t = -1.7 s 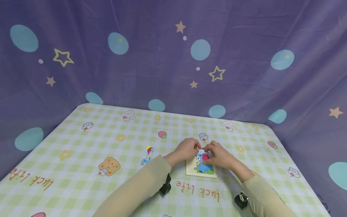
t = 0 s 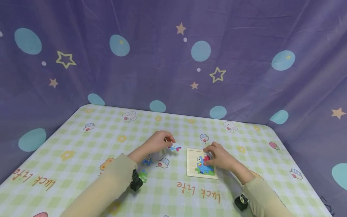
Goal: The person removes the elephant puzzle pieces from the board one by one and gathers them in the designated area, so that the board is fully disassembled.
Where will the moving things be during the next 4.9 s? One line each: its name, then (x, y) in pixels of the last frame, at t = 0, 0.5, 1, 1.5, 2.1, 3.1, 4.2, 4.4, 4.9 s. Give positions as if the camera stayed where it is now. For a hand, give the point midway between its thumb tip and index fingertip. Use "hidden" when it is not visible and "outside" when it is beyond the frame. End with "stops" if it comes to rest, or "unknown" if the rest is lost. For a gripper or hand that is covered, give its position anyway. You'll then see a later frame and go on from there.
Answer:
light blue puzzle piece with magenta tip: (174, 148) (169, 149) (166, 150) stops
left hand: (169, 143) (163, 144) (160, 145) (160, 146) (161, 147) (170, 148) (198, 161) stops

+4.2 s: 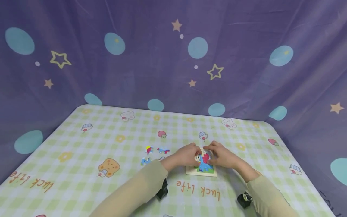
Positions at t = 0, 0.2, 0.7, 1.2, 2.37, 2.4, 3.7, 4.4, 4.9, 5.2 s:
blue puzzle piece with elephant eye: (200, 159) (200, 159) (200, 158) (200, 157) (191, 159) (190, 159) (165, 158) (161, 162) stops
left hand: (197, 159) (196, 159) (196, 160) (197, 158) (185, 152) (185, 152) (161, 153) (157, 156) (158, 156) (160, 155)

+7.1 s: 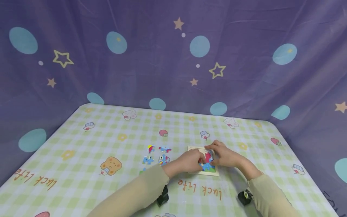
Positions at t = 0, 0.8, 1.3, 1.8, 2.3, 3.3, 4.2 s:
blue and green puzzle piece with elephant legs: (205, 167) (205, 166) (204, 166) (202, 165) (195, 165) (178, 166) (162, 174)
left hand: (199, 166) (200, 165) (199, 162) (197, 162) (191, 161) (174, 163) (160, 170)

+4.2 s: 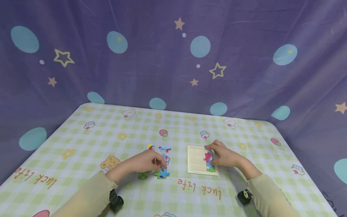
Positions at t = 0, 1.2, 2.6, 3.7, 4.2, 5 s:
left hand: (160, 170) (156, 171) (190, 160) (203, 153) stops

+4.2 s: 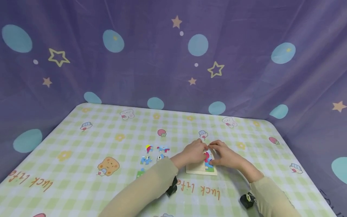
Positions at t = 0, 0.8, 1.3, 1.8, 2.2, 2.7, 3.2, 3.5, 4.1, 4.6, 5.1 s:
pale corner puzzle piece with red patch: (208, 153) (208, 153) (208, 151) (207, 152) (205, 151) (191, 146) (180, 146) (177, 147) stops
left hand: (203, 153) (203, 154) (204, 153) (201, 149) (199, 148) (187, 144) (175, 142) (173, 142) (173, 144) stops

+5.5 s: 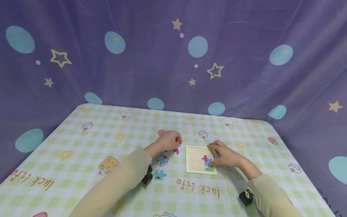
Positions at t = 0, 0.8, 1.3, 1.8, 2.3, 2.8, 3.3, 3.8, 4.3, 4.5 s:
red and blue puzzle piece: (207, 159) (207, 159) (208, 159) (208, 158) (209, 157) (205, 156) (198, 154) (187, 153) (180, 156) (178, 158)
left hand: (176, 145) (200, 156) (201, 157) (202, 156) (203, 155) (199, 152) (193, 149) (182, 148) (173, 153) (173, 155)

